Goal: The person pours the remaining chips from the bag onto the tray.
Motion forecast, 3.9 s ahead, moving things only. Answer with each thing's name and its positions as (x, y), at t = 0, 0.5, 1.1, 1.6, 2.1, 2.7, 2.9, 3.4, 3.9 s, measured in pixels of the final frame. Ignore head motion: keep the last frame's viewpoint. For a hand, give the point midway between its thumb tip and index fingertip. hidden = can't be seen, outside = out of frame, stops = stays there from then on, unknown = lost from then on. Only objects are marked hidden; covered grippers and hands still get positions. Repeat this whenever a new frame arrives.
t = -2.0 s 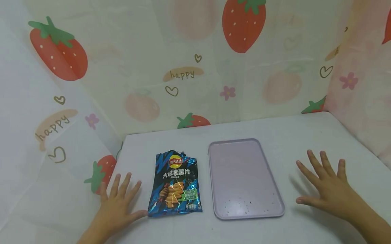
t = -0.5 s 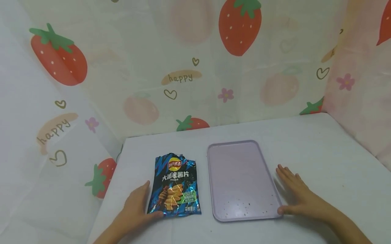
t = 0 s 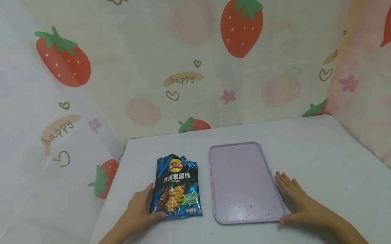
blue Lay's chip bag: (176, 188) (175, 188) (175, 188) (175, 184) (174, 173) (177, 160) (180, 154) (186, 145) (194, 133)
left hand: (160, 193) (156, 195) (154, 195) (153, 189) (149, 180) (149, 165) (150, 159) (157, 144) (163, 130)
right hand: (269, 193) (264, 188) stops

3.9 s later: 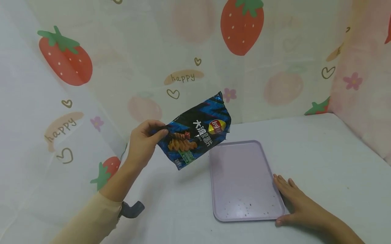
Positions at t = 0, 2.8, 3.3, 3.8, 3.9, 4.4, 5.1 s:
blue Lay's chip bag: (196, 132) (214, 131) (218, 139) (216, 145) (215, 138) (211, 137) (215, 144)
left hand: (166, 127) (186, 121) (188, 125) (189, 126) (188, 125) (185, 125) (189, 128)

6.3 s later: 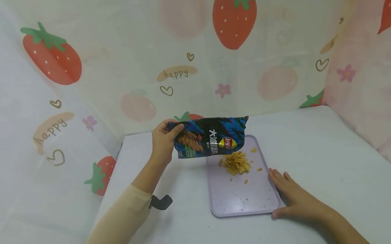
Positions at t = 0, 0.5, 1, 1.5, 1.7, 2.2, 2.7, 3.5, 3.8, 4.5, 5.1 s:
blue Lay's chip bag: (209, 137) (211, 142) (209, 142) (211, 143) (211, 139) (209, 142) (210, 144) (202, 130) (210, 139) stops
left hand: (181, 124) (183, 127) (182, 128) (182, 124) (180, 122) (180, 125) (183, 127) (175, 119) (184, 123) unknown

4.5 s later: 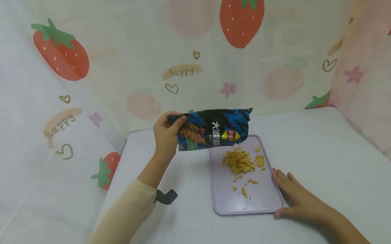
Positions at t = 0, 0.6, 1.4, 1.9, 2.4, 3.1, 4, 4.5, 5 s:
blue Lay's chip bag: (213, 139) (213, 139) (210, 131) (212, 131) (213, 132) (215, 123) (219, 130) (213, 131) (202, 134)

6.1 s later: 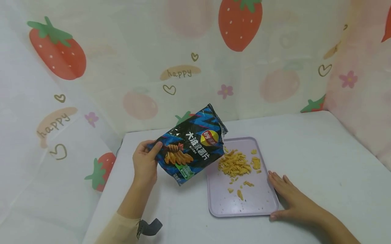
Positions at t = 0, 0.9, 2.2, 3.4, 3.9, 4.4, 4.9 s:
blue Lay's chip bag: (191, 145) (182, 156) (178, 161) (179, 166) (179, 168) stops
left hand: (160, 139) (152, 157) (152, 165) (156, 171) (156, 178) (156, 182) (155, 184)

